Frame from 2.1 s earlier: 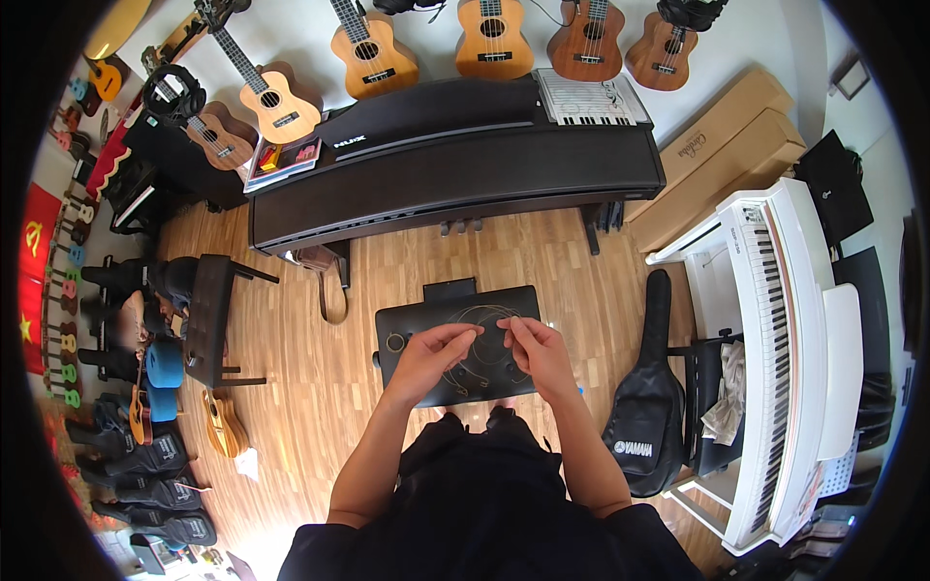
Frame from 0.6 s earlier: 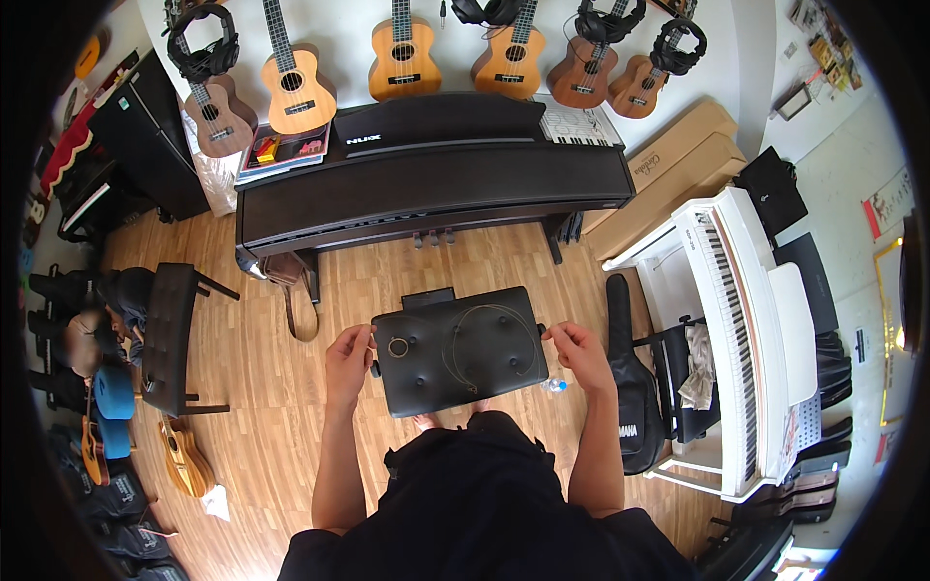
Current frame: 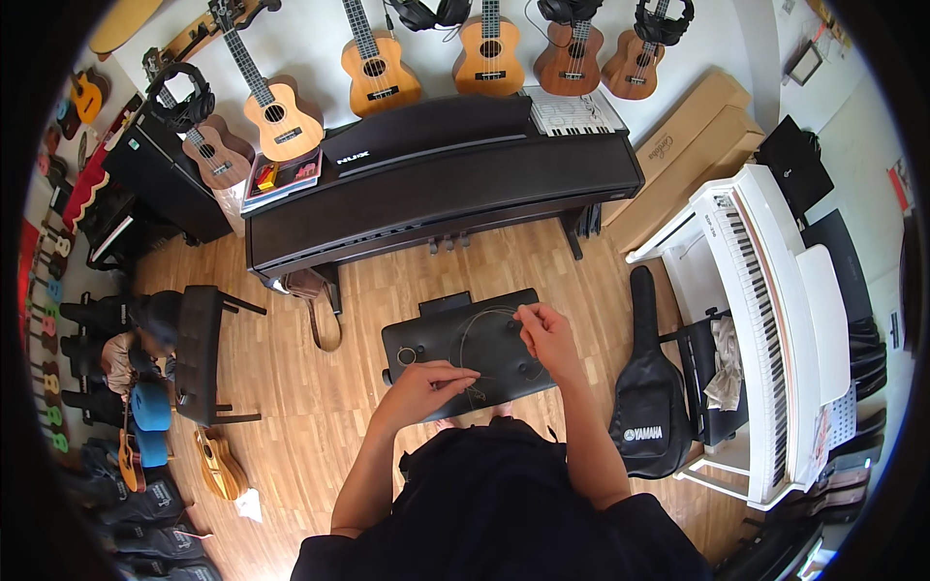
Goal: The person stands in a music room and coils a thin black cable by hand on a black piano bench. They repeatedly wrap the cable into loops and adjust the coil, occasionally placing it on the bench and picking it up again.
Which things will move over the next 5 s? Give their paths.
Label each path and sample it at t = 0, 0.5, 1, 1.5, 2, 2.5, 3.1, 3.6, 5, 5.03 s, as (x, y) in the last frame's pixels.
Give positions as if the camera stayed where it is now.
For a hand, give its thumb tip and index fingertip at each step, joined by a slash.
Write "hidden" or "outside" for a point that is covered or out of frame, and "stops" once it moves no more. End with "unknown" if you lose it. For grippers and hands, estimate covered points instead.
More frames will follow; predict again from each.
thin metal guitar string: (497, 343) (520, 323) (517, 320) (505, 327) (504, 333) (498, 314) (487, 324) (484, 327) hidden hidden
bronze guitar string: (407, 356) (407, 356) (407, 356) (407, 356) (407, 356) (407, 356) (407, 356) (407, 356) (451, 348) (450, 348)
left hand: (467, 382)/(474, 373) (467, 367)/(469, 363) (478, 343)/(481, 339) (485, 335)/(487, 331) (504, 334)/(502, 331) (442, 334)/(445, 334) (438, 385)/(436, 386) (458, 380)/(455, 383) (428, 358)/(431, 353) (425, 358)/(428, 350)
right hand: (522, 311)/(518, 320) (579, 287)/(569, 292) (557, 308)/(550, 311) (527, 335)/(523, 337) (514, 341)/(508, 339) (562, 311)/(554, 316) (563, 346)/(564, 346) (545, 350)/(548, 350) (462, 347)/(456, 346) (461, 347)/(454, 345)

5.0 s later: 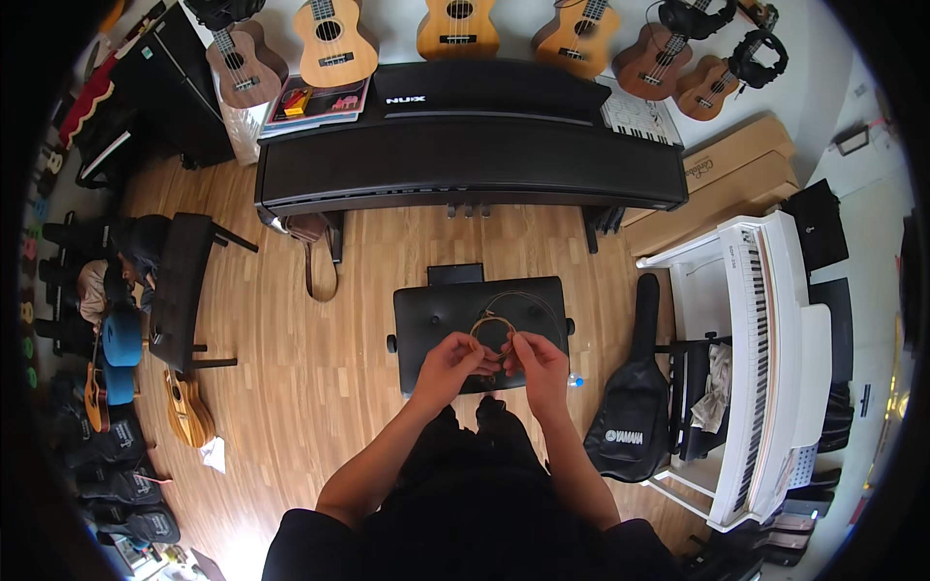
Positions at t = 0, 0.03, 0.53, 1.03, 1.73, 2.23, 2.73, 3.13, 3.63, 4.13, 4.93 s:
bronze guitar string: (493, 336) (493, 335) (513, 366) (550, 367) (555, 369) (551, 370) (558, 365) (560, 366) (552, 368) (556, 356) (547, 365)
left hand: (478, 348)/(480, 341) (479, 348)/(480, 338) (512, 361)/(514, 341) (565, 369)/(560, 364) (572, 362)/(570, 358) (561, 374)/(566, 364) (566, 364)/(567, 355) (568, 364)/(569, 354) (567, 367)/(568, 355) (554, 356)/(547, 325) (554, 368)/(554, 349)
right hand: (519, 342)/(509, 338) (520, 342)/(510, 338) (542, 371)/(539, 354) (588, 366)/(591, 356) (588, 374)/(600, 366) (583, 373)/(590, 363) (595, 373)/(597, 364) (594, 365)/(595, 357) (585, 366)/(584, 357) (592, 359)/(591, 350) (575, 369)/(574, 350)

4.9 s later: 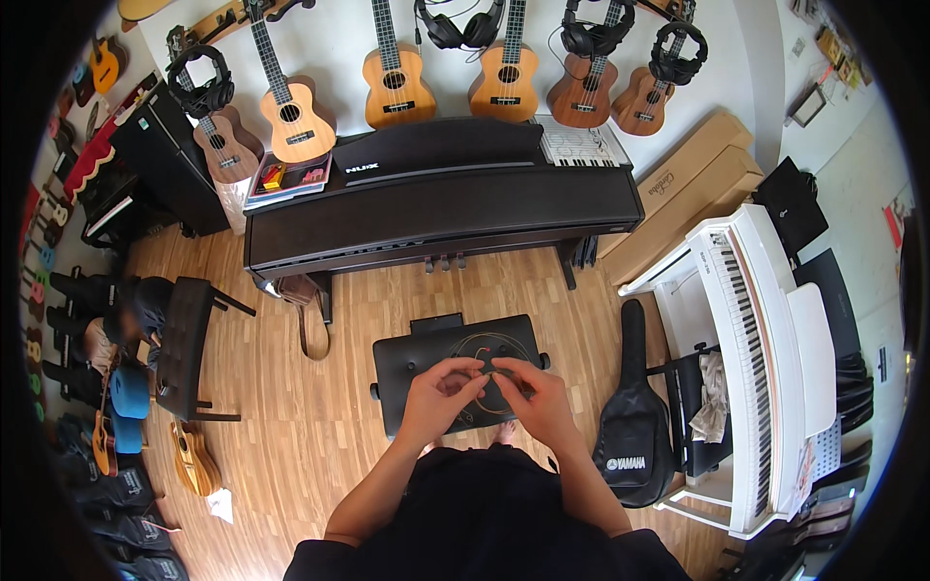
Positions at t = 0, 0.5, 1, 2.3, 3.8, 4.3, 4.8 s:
left hand: (481, 382)/(481, 365) (475, 383)/(476, 367) (465, 368)/(460, 357) (469, 371)/(466, 361) (464, 370)/(466, 359) (475, 377)/(480, 361) (472, 380)/(477, 357)
right hand: (501, 381)/(497, 364) (501, 404)/(493, 366) (522, 362)/(512, 350) (502, 372)/(501, 363) (523, 365)/(523, 352) (511, 374)/(503, 375) (524, 366)/(510, 371)

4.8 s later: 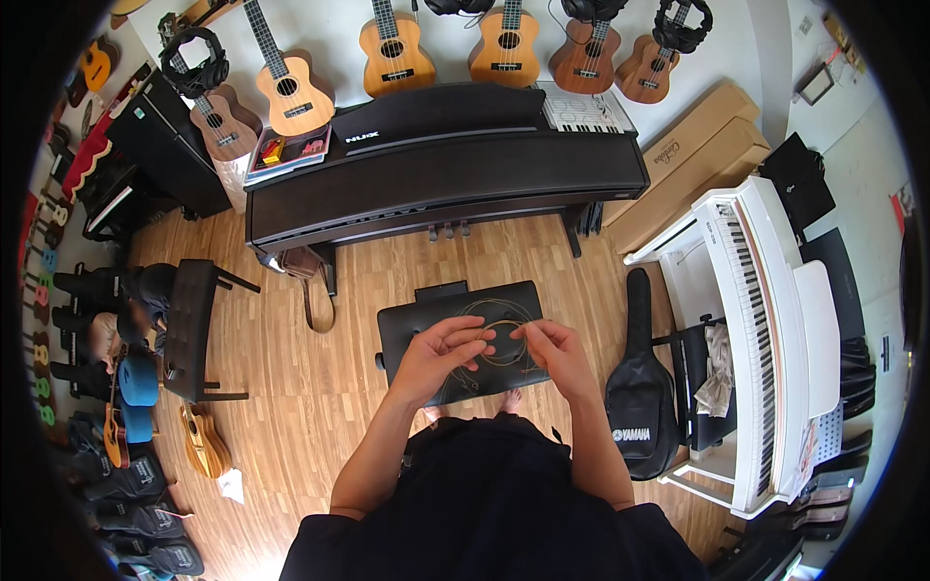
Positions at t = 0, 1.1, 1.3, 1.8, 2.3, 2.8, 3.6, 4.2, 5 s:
bronze guitar string: (504, 343) (508, 339) (513, 339) (513, 335) (507, 333) (507, 335) (507, 330) (512, 322) (483, 300)
left hand: (476, 343)/(480, 320) (474, 337)/(484, 323) (476, 341)/(485, 328) (480, 347)/(487, 333) (473, 345)/(474, 331) (484, 347)/(492, 338) (502, 351)/(494, 322) (477, 356)/(479, 347) (419, 306)/(433, 304)
right hand: (529, 329)/(514, 334) (529, 320)/(520, 326) (531, 318)/(519, 327) (535, 316)/(523, 326) (532, 316)/(522, 324) (519, 319)/(512, 324) (525, 322)/(523, 319) (538, 316)/(531, 318) (526, 325)/(536, 312)

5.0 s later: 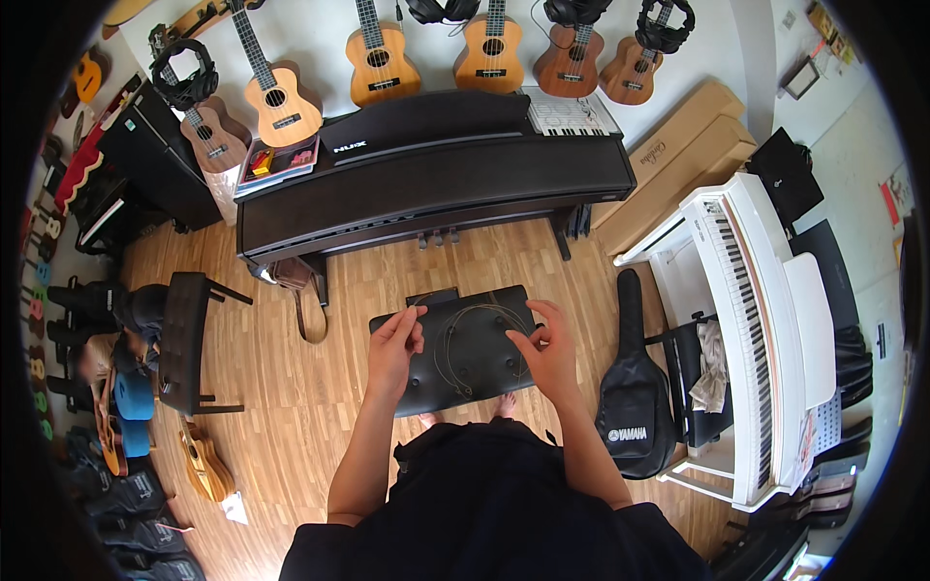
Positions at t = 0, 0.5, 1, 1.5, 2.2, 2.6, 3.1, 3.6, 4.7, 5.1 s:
bronze guitar string: (472, 305) (467, 298) (486, 336) (481, 352) (480, 348) (476, 335) (469, 349) (449, 344) (436, 295) (453, 314)
left hand: (410, 312)/(424, 310) (421, 328)/(428, 322) (472, 367)/(474, 356) (479, 367)/(477, 360) (474, 357)/(472, 351) (452, 348)/(452, 345) (471, 370)/(474, 363) (444, 369)/(449, 367) (416, 345)/(420, 345) (417, 365)/(424, 367)
right hand: (516, 327)/(525, 315) (524, 331)/(526, 327) (493, 342)/(491, 336) (492, 340)/(484, 335) (485, 341)/(480, 338) (501, 337)/(499, 338) (471, 343)/(472, 346) (454, 360)/(450, 351) (581, 312)/(577, 314) (584, 316)/(581, 317)

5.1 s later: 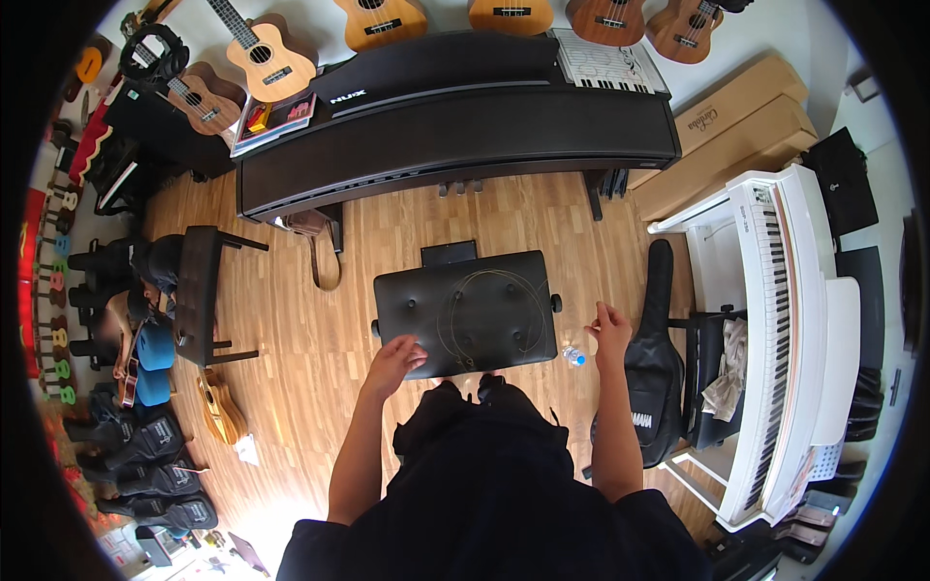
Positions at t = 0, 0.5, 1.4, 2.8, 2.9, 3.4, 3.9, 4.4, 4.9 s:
bronze guitar string: (450, 290) (457, 300) (480, 291) stops
left hand: (410, 340)/(418, 341) (405, 363)/(402, 359) (457, 373)/(456, 370) (443, 375)/(441, 379) (435, 387)/(432, 391) (415, 428)/(415, 434) (415, 408)/(415, 412) (428, 425)/(427, 422) (428, 384)/(419, 393)
right hand: (599, 305)/(596, 304) (601, 307)/(598, 307) (540, 348)/(540, 348) (540, 358)/(551, 348) (532, 376)/(541, 373) (539, 415)/(541, 418) (536, 417)/(539, 419) (540, 409)/(544, 411) (544, 403)/(544, 407)

